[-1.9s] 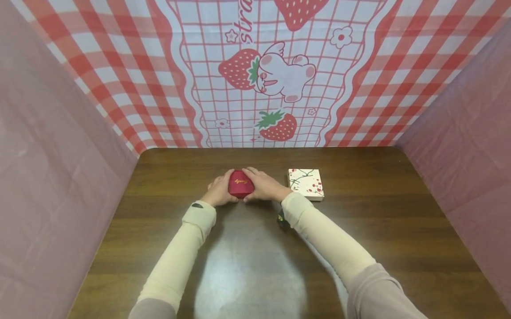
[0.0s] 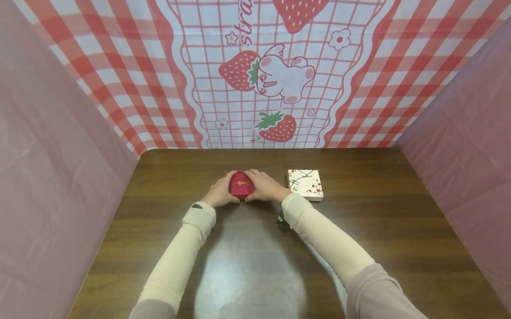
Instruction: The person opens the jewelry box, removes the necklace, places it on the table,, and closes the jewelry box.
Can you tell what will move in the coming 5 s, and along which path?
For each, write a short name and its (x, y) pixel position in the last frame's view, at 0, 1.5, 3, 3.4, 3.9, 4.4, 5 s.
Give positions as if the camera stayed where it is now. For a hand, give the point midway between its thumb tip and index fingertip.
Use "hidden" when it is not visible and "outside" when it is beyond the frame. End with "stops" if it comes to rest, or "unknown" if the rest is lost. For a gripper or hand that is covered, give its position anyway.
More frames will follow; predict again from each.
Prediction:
red jewelry box lid with gold lettering: (241, 183) (245, 184) (254, 187) (257, 189) stops
right hand: (249, 185) (252, 185) (262, 190) stops

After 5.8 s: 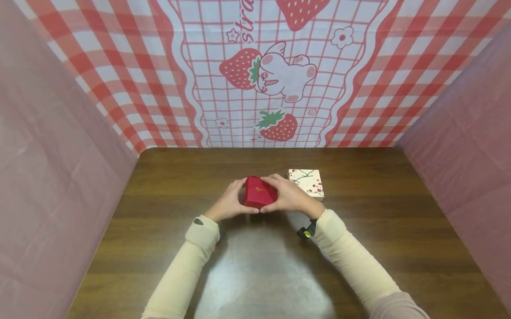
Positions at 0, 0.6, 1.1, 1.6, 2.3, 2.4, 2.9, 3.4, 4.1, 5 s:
red jewelry box lid with gold lettering: (260, 191) (260, 188) (263, 190) (264, 185) (273, 180) (274, 180) (276, 186) (282, 191) (285, 202) (280, 223)
red jewelry box base with black insert: hidden hidden (257, 207) (257, 203) (251, 190) (250, 189) (248, 187) (247, 186) stops
left hand: (259, 193) (258, 193) (260, 195) (259, 194) (251, 189) (250, 189) (248, 187) (247, 187) stops
right hand: (265, 193) (265, 192) (269, 192) (271, 186) (279, 183) (279, 184) (281, 190) (286, 194) (289, 206) (283, 225)

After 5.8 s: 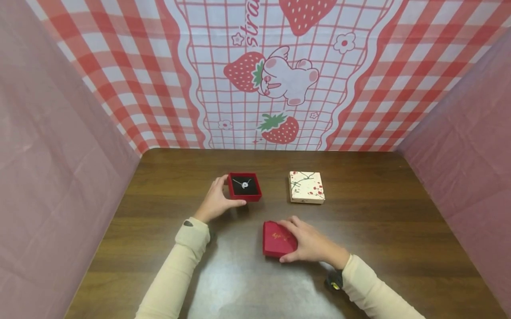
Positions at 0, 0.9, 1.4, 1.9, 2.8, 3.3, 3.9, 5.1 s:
right hand: (283, 240) (284, 247) (282, 244) (284, 239) (284, 226) (283, 218) (280, 213) (275, 203)

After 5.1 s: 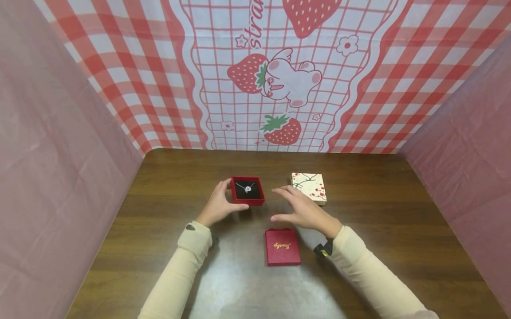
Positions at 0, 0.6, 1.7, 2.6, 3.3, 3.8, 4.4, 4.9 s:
right hand: (277, 204) (273, 198) (266, 194) (265, 191) (259, 187) (255, 187) (254, 192) (253, 194)

